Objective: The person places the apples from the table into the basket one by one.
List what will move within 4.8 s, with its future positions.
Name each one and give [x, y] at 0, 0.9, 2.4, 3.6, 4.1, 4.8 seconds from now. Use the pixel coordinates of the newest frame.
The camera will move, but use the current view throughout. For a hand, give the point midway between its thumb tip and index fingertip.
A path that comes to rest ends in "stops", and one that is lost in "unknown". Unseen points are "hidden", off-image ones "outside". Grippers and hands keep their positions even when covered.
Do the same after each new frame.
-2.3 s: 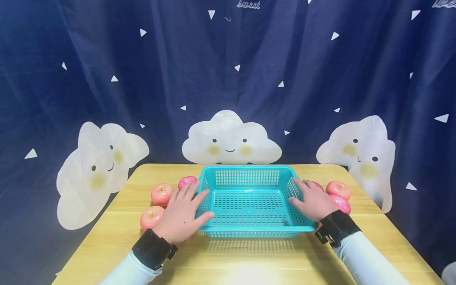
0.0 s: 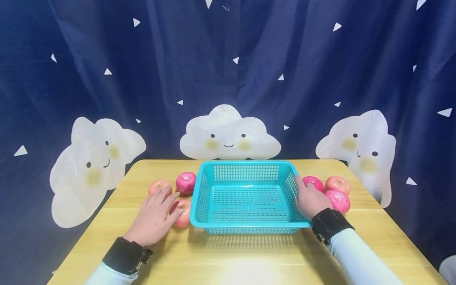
peach-pink apple: hidden [157, 217] [166, 199] [207, 182] [220, 182] [236, 185]
left hand: [178, 203] [162, 212] [170, 198] [210, 185] [223, 183] [239, 186]

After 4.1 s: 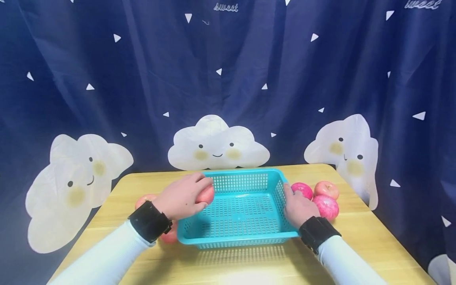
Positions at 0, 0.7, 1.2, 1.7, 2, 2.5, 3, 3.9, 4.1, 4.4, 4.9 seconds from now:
peach-pink apple: [204, 194] [220, 196] [231, 197] [238, 195] [242, 195] [247, 195] [252, 192] [261, 191] [264, 191] [266, 192] [269, 193]
left hand: [209, 195] [225, 197] [236, 199] [242, 197] [246, 196] [251, 195] [255, 193] [266, 190] [268, 191] [270, 191] [272, 193]

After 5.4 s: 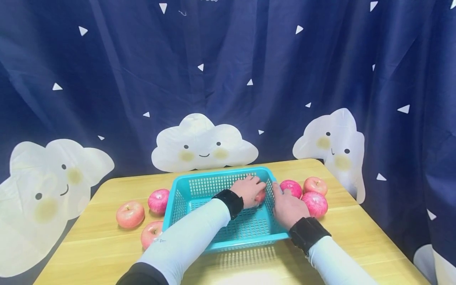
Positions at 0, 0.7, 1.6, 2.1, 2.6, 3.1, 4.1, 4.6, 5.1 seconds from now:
left hand: [261, 195] [246, 190] [220, 198] [196, 196] [167, 200] [147, 206] [138, 209] stops

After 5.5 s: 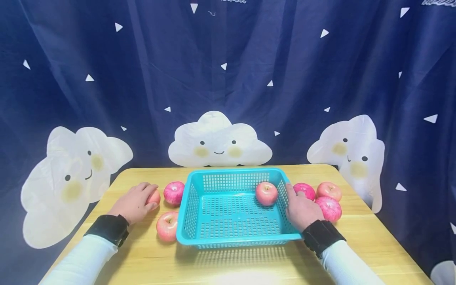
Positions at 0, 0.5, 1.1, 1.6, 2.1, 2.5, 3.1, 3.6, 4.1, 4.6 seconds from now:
peach-pink apple: [151, 198] [163, 184] [188, 177] [209, 177] [223, 179] [233, 181] [239, 188] [241, 190] [241, 194] [241, 194]
left hand: [154, 196] [167, 184] [193, 177] [213, 177] [228, 179] [236, 182] [243, 188] [244, 193] stops

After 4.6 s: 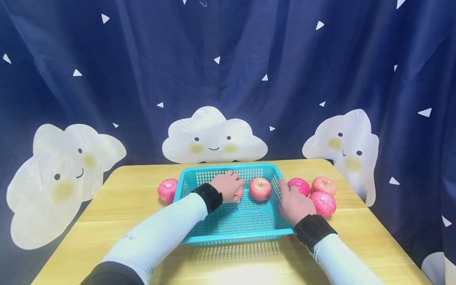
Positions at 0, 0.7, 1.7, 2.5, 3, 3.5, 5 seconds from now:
deep pink apple: [169, 190] [169, 190] [169, 190] [169, 190] [168, 190] [168, 189] [169, 179]
left hand: [241, 192] [226, 186] [194, 177] [172, 180] [173, 186] [176, 187] [173, 178]

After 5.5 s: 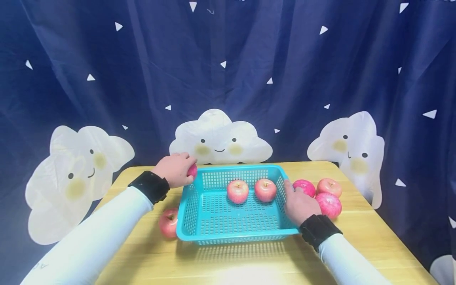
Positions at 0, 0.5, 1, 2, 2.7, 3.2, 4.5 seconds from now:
deep pink apple: [190, 171] [205, 176] [211, 184] [211, 194] stops
left hand: [191, 172] [207, 177] [213, 183] [216, 188] [215, 190] [211, 182] [178, 195]

